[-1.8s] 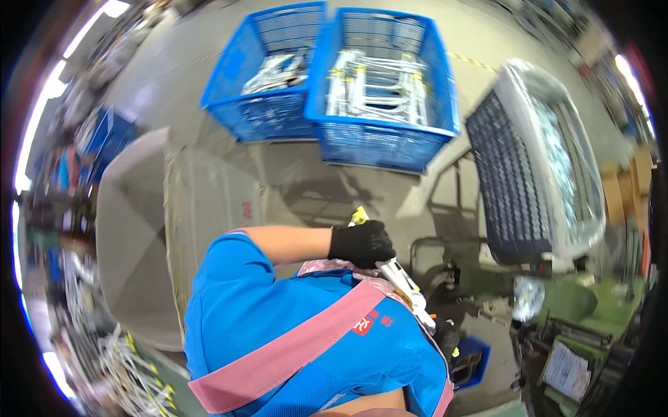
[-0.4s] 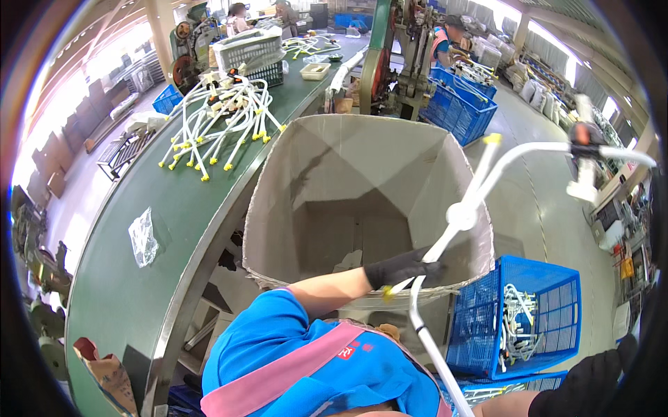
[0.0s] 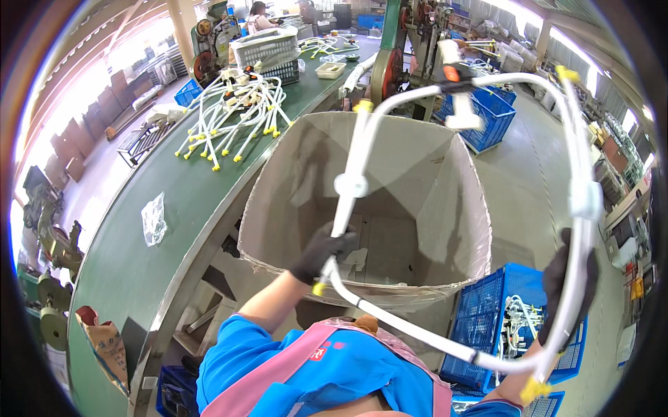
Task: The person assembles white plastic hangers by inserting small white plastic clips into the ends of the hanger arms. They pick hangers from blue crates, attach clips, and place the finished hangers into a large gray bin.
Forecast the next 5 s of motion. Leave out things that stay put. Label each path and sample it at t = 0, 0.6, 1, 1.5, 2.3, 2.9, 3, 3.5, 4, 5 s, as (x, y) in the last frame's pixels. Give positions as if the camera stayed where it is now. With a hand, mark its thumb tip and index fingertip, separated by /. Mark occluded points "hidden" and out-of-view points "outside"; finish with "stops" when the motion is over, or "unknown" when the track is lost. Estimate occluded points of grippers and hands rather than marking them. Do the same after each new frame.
assembled white hanger frame: (459, 219) (360, 213) (353, 220) (351, 240) (350, 236) (350, 244) (349, 245) (370, 254) (377, 269) (360, 247)
left hand: (350, 240)/(351, 236) (283, 229)/(276, 234) (295, 222)/(288, 231) (298, 238)/(290, 245) (293, 238)/(287, 242) (291, 239)/(285, 240) (290, 240)/(284, 238) (373, 270)/(375, 275) (360, 278)/(367, 276) (351, 273)/(356, 266)
right hand: (584, 255)/(564, 231) (442, 238)/(444, 233) (416, 238)/(418, 242) (411, 261)/(414, 264) (402, 258)/(406, 261) (397, 267)/(399, 259) (396, 268)/(394, 260) (355, 257)/(356, 260) (422, 262)/(428, 260) (423, 266)/(428, 266)

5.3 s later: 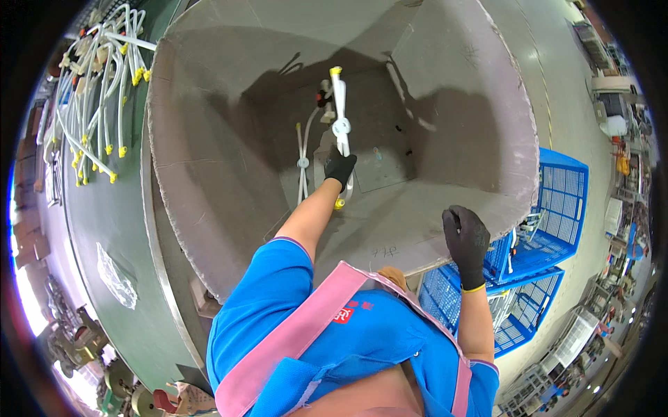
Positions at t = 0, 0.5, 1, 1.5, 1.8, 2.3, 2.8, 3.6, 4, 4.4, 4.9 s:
assembled white hanger frame: (328, 141) (307, 141) (314, 132) (310, 149) (314, 154) (315, 157) (311, 157) (339, 137) (330, 144) (325, 141) (329, 146)
left hand: (352, 158)/(335, 146) (328, 150)/(326, 146) (335, 134)/(330, 131) (347, 142)/(340, 137) (355, 156)/(342, 150) (351, 163)/(349, 162) (351, 161)/(345, 163) (332, 179)/(336, 175) (327, 183)/(330, 179) (324, 181)/(325, 176) (317, 205)/(316, 190)
right hand: (449, 215)/(454, 212) (451, 219)/(456, 215) (452, 221)/(457, 218) (456, 226)/(461, 223) stops

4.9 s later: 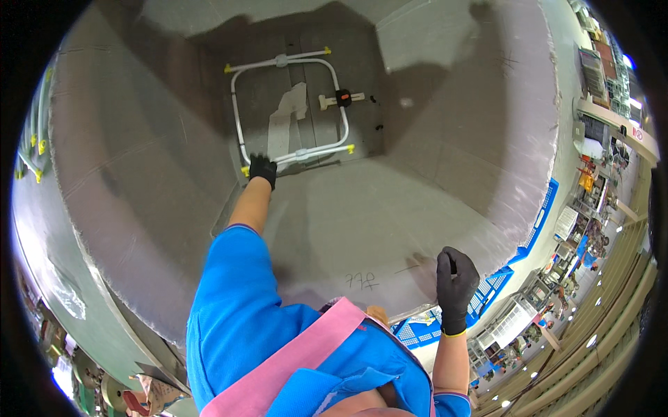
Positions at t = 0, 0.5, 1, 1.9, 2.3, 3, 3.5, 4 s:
white U-shaped tube with black clamp: hidden hidden hidden (487, 270) (476, 231) (501, 239) (520, 278) (503, 287)
plain white U-shaped tube: hidden hidden hidden hidden hidden hidden (377, 280) (392, 300)
left hand: (270, 181)/(271, 162) (296, 192)/(293, 176) (357, 252)/(365, 220) (444, 287)/(447, 281) (462, 246)/(461, 242) (493, 240)/(493, 230) (525, 300)/(523, 290) (523, 301)/(522, 293)
right hand: (443, 256)/(446, 252) (444, 242)/(448, 242) (452, 286)/(453, 277) (405, 336)/(401, 333) (407, 326)/(403, 323) (412, 314)/(406, 313) (381, 276)/(380, 271) (403, 286)/(398, 283)

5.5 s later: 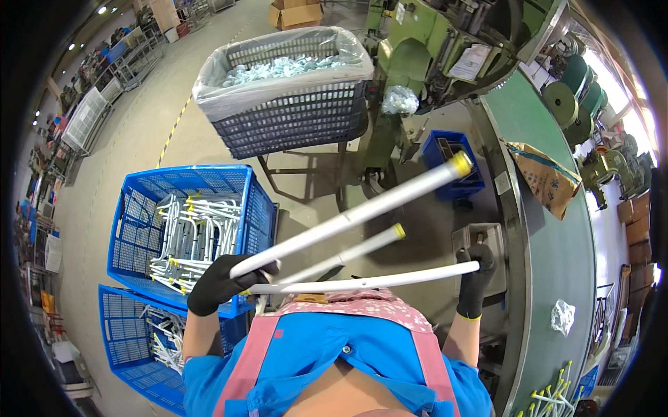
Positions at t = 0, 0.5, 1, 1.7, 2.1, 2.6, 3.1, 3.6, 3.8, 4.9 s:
white U-shaped tube with black clamp: (318, 235) (403, 217) (387, 154) (407, 151) (405, 151) (395, 145) (432, 153) (448, 162) (450, 161) (442, 139)
plain white U-shaped tube: (376, 281) (412, 256) (363, 178) (390, 173) (390, 174) (364, 160) (408, 177) (426, 189) (428, 188) (418, 172)
pale plastic joint clip: hidden hidden hidden hidden hidden (319, 50) (412, 116) (427, 125) stops
left hand: (258, 283)/(269, 267) (357, 230)/(368, 226) (324, 75)/(324, 76) (305, 70)/(303, 64) (309, 75)/(304, 69) (318, 54)/(318, 53) (405, 125)/(409, 117) (421, 136)/(426, 124) (422, 137)/(429, 123) (399, 130)/(395, 119)
right hand: (459, 250)/(464, 257) (449, 254)/(456, 254) (414, 195)/(412, 187) (390, 175)/(391, 174) (388, 174)/(390, 174) (402, 177)/(404, 177) (445, 186)/(444, 183) (465, 189)/(460, 185) (467, 188)/(461, 184) (456, 168)/(452, 164)

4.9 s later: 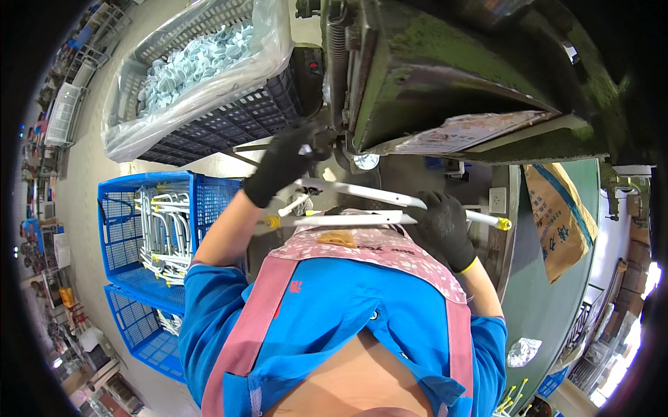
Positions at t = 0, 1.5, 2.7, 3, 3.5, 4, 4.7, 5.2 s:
white U-shaped tube with black clamp: (386, 197) (324, 168) (330, 156) (330, 155) (339, 154) (339, 149) (366, 153) (348, 153)
plain white U-shaped tube: (355, 220) (345, 186) (364, 150) (365, 149) (369, 150) (371, 154) (379, 158) (381, 158)
pale plastic joint clip: (306, 150) hidden (270, 179) (269, 180) (267, 177) (330, 242) (371, 148) (368, 150)
left hand: (330, 159)/(325, 138) (283, 189)/(281, 177) (274, 161)/(278, 152) (276, 163)/(280, 153) (274, 157)/(275, 151) (336, 248)/(340, 230) (377, 166)/(377, 123) (324, 147)/(322, 115)
right hand: (415, 217)/(410, 210) (413, 173)/(401, 160) (395, 166)/(395, 155) (397, 177)/(397, 154) (382, 204)/(400, 163) (389, 188)/(409, 149) (387, 178)/(400, 146) (404, 172)/(408, 150)

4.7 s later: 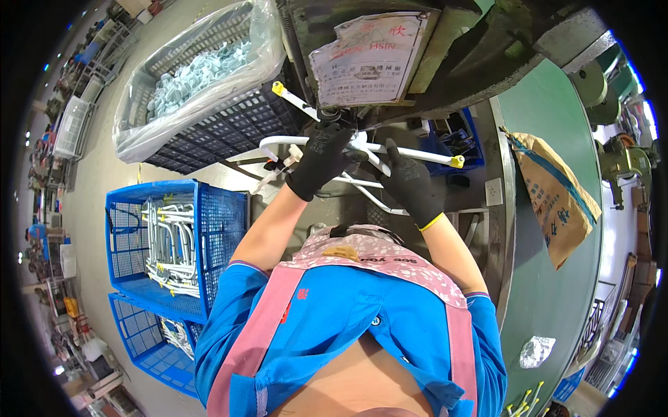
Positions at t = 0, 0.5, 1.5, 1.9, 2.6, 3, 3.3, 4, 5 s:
white U-shaped tube with black clamp: (355, 148) (337, 148) (341, 149) (342, 139) (302, 196) (305, 213) (341, 200) (340, 223) (346, 212)
plain white U-shaped tube: (367, 152) (368, 151) (353, 144) (354, 135) (344, 189) (306, 165) (301, 214) (306, 205) (307, 203)
pale plastic joint clip: (358, 149) (353, 152) (360, 154) (361, 146) (452, 223) (233, 179) (293, 178) hidden (325, 191)
pale plastic joint clip: (357, 140) (356, 144) (366, 147) (368, 138) (458, 217) (239, 176) (297, 174) hidden (329, 191)
pale plastic joint clip: hidden hidden hidden hidden hidden hidden hidden (172, 88) (274, 97)
left hand: (365, 157)/(361, 116) (315, 143)/(311, 114) (311, 143)/(314, 129) (305, 140)/(312, 120) (268, 189)/(267, 173) (217, 173)/(218, 161) (175, 108)/(176, 107) (174, 85)/(173, 89) (257, 92)/(259, 80)
right hand: (377, 171)/(387, 139) (392, 164)/(394, 142) (398, 160)/(407, 155) (403, 157)/(413, 148) (391, 245)/(393, 243) (398, 231)/(402, 224) (370, 237)/(373, 222) (370, 248)/(372, 235) (363, 228)/(367, 213)

